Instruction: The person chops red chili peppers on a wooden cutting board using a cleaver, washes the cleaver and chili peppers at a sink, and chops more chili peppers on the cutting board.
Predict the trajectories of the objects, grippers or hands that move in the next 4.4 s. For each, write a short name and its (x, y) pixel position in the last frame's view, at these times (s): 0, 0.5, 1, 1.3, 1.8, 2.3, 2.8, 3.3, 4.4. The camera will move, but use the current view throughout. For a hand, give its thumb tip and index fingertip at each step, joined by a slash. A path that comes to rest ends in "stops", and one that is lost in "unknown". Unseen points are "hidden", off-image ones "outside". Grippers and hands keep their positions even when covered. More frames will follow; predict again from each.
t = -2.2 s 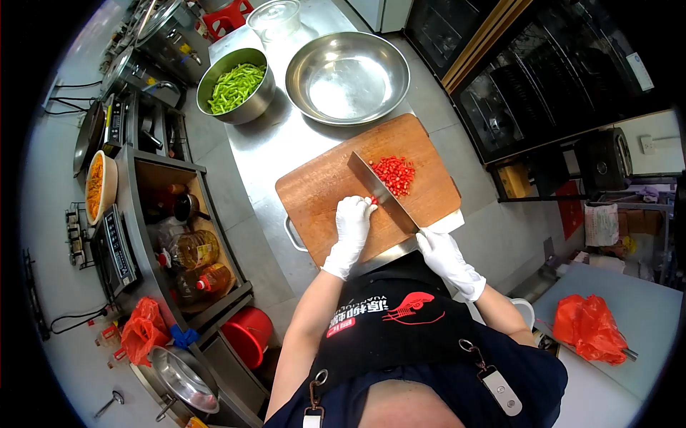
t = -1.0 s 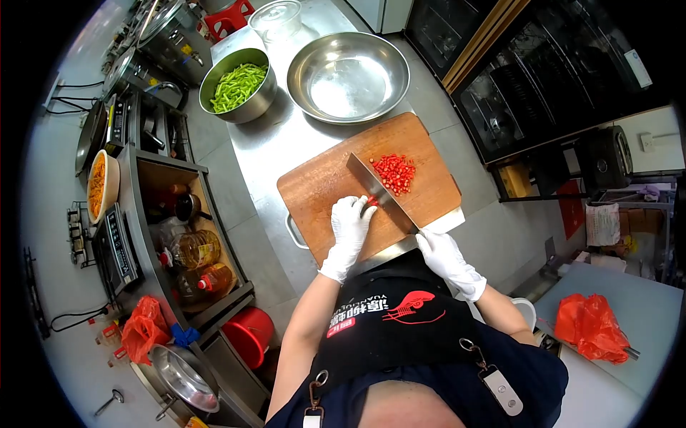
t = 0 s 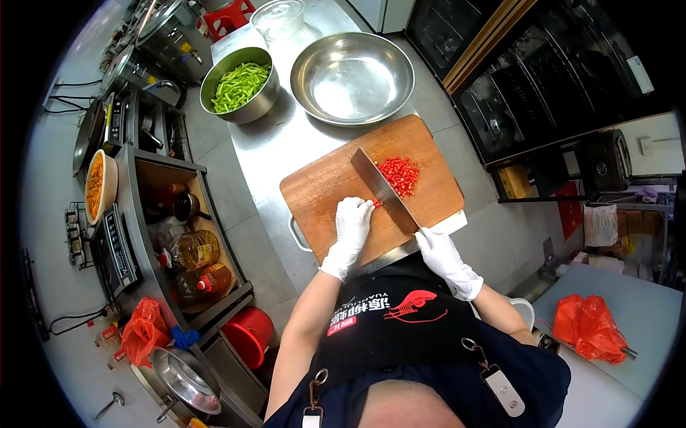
right hand: (418, 235)/(420, 237) (407, 236)/(413, 241) (412, 238)/(415, 238) (412, 238)/(415, 240) (413, 232)/(414, 235) (413, 239)/(416, 242) (406, 240)/(411, 244) (406, 237)/(411, 241) (399, 237)/(404, 239)

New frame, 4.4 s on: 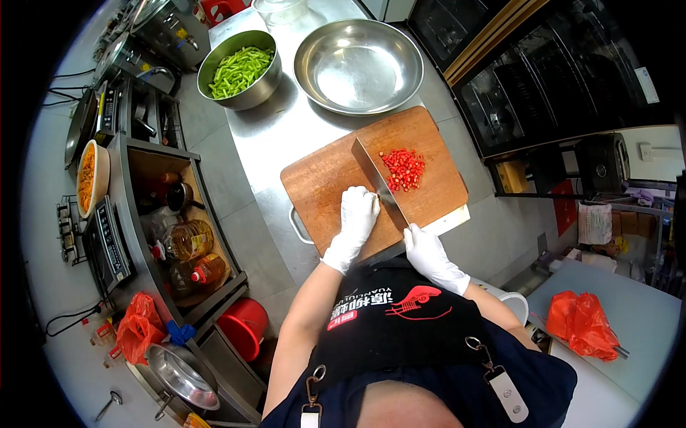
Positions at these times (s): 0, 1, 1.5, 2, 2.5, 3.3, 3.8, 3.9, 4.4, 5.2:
steel cleaver with wooden handle: (384, 189) (409, 185) (407, 183) (400, 185) (411, 189) (435, 187) (460, 170) (456, 174) (459, 168) (386, 205)
red chili pepper with stem: (378, 196) (371, 191) (377, 185) (377, 184) (376, 201) (360, 217) hidden hidden hidden hidden
left hand: (375, 199)/(374, 199) (366, 196)/(365, 196) (371, 188)/(369, 190) (371, 187)/(369, 190) (370, 204)/(369, 206) (357, 220)/(355, 214) (354, 217)/(351, 209) (353, 218)/(351, 210) (338, 227)/(335, 220) (361, 221)/(358, 222)
right hand: (405, 232)/(409, 233) (423, 225)/(423, 228) (422, 227)/(423, 231) (415, 228)/(420, 231) (423, 226)/(428, 230) (437, 225)/(440, 216) (459, 209)/(461, 207) (455, 212)/(457, 210) (461, 208)/(460, 203) (418, 237)/(420, 228)

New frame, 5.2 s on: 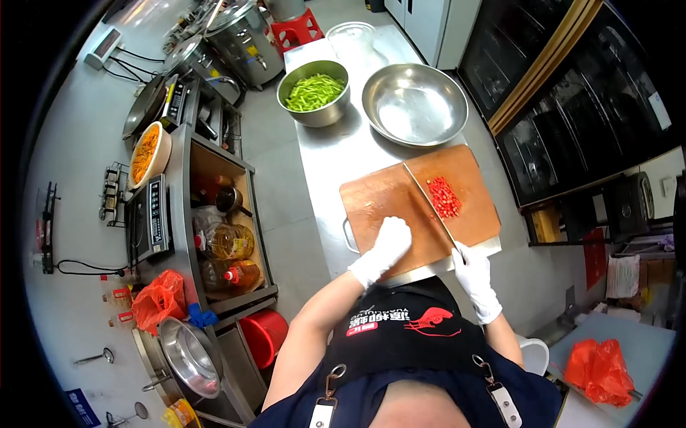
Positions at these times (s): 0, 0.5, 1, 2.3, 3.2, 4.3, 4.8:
steel cleaver with wooden handle: (431, 208) (398, 212) (390, 214) hidden (411, 192) stops
left hand: (404, 237)/(401, 238) (342, 259)/(339, 261) (298, 331)/(296, 332) outside (158, 386)/(151, 381) (155, 306)/(153, 306) (166, 298)/(168, 299)
right hand: (454, 252)/(456, 245) (411, 257)/(423, 242) (405, 260)/(411, 238) (251, 390)/(249, 387) (253, 350)/(257, 343) (163, 281)/(163, 277) (164, 291)/(164, 288)

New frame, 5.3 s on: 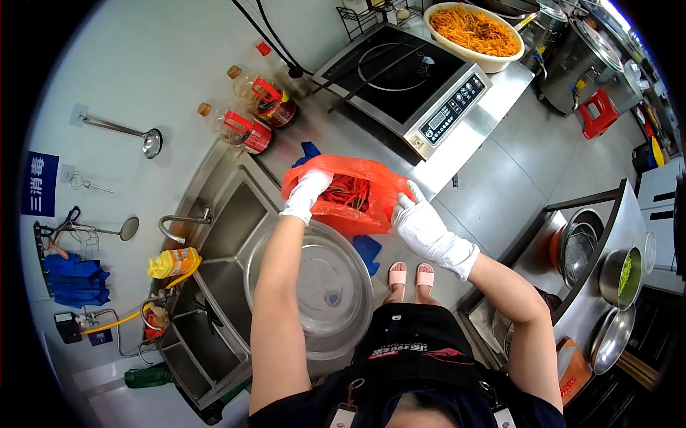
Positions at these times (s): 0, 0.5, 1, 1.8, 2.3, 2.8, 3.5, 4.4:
handful of whole red chilies: hidden hidden hidden hidden (334, 188) (317, 208) (331, 211) (334, 203)
left hand: (332, 178)/(324, 176) (342, 184)/(334, 182) (338, 189)/(330, 182) (361, 192)/(350, 188) (341, 179)/(341, 185) (320, 194)/(326, 199) (330, 205)/(322, 193) (331, 195)/(333, 194)
right hand: (403, 226)/(403, 224) (408, 230)/(408, 227) (396, 235)/(392, 227) (391, 242)/(392, 237) (392, 242)/(393, 237) (379, 248)/(380, 232) (345, 205)/(339, 216) (349, 188)/(344, 196)

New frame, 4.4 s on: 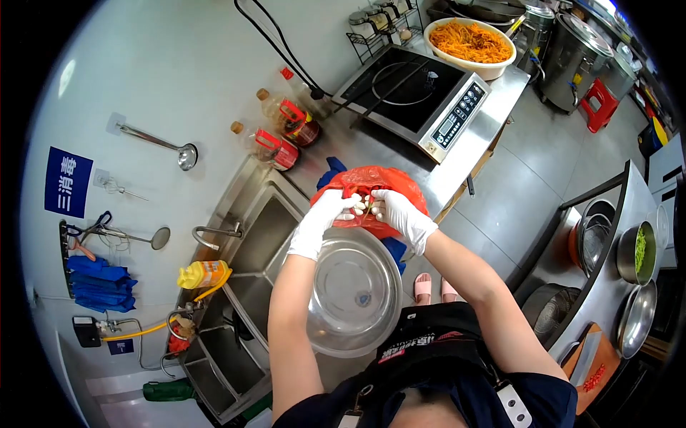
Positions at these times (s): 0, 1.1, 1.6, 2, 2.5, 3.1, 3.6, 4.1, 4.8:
handful of whole red chilies: (361, 204) (359, 196) (355, 196) (348, 201) (349, 198) (347, 203) (347, 211) (341, 210) (304, 265)
left hand: (358, 196)/(360, 196) (362, 210)/(367, 202) (353, 199)/(358, 196) (345, 197)/(346, 190) (343, 200)/(343, 193) (343, 202)/(340, 198) (342, 202)/(346, 197) (345, 211)/(345, 202) (304, 260)/(301, 249)
right hand: (374, 191)/(370, 198) (362, 194)/(361, 197) (368, 192)/(365, 195) (369, 190)/(366, 192) (375, 190)/(370, 191) (378, 194)/(369, 197) (356, 211)/(357, 219) (347, 203)/(354, 209) (411, 248)/(405, 248)

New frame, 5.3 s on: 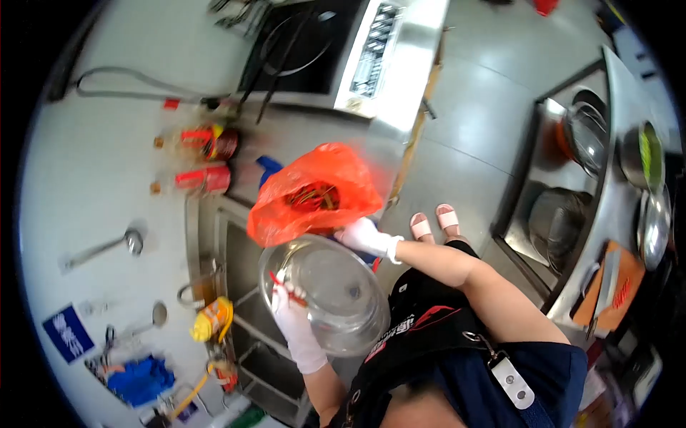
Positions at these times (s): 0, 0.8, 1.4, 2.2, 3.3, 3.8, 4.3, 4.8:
empty steel basin: (326, 295) (326, 295) (326, 295) (321, 302) (304, 308) stops
handful of whole red chilies: (287, 289) (402, 361) (400, 401) (260, 343) (244, 288) (239, 288) (234, 280) (228, 293)
left hand: (277, 284)/(281, 272) (404, 381)/(398, 354) (406, 398)/(407, 382) (255, 342)/(250, 336) (239, 287)/(245, 282) (230, 283)/(239, 284) (224, 279)/(229, 277) (218, 288)/(221, 279)
right hand: (337, 233)/(336, 229) (405, 353)/(406, 351) (396, 393)/(389, 388) (292, 368)/(283, 362) (200, 276)/(201, 272) (213, 276)/(208, 270) (235, 283)/(242, 284) (228, 295)/(234, 300)

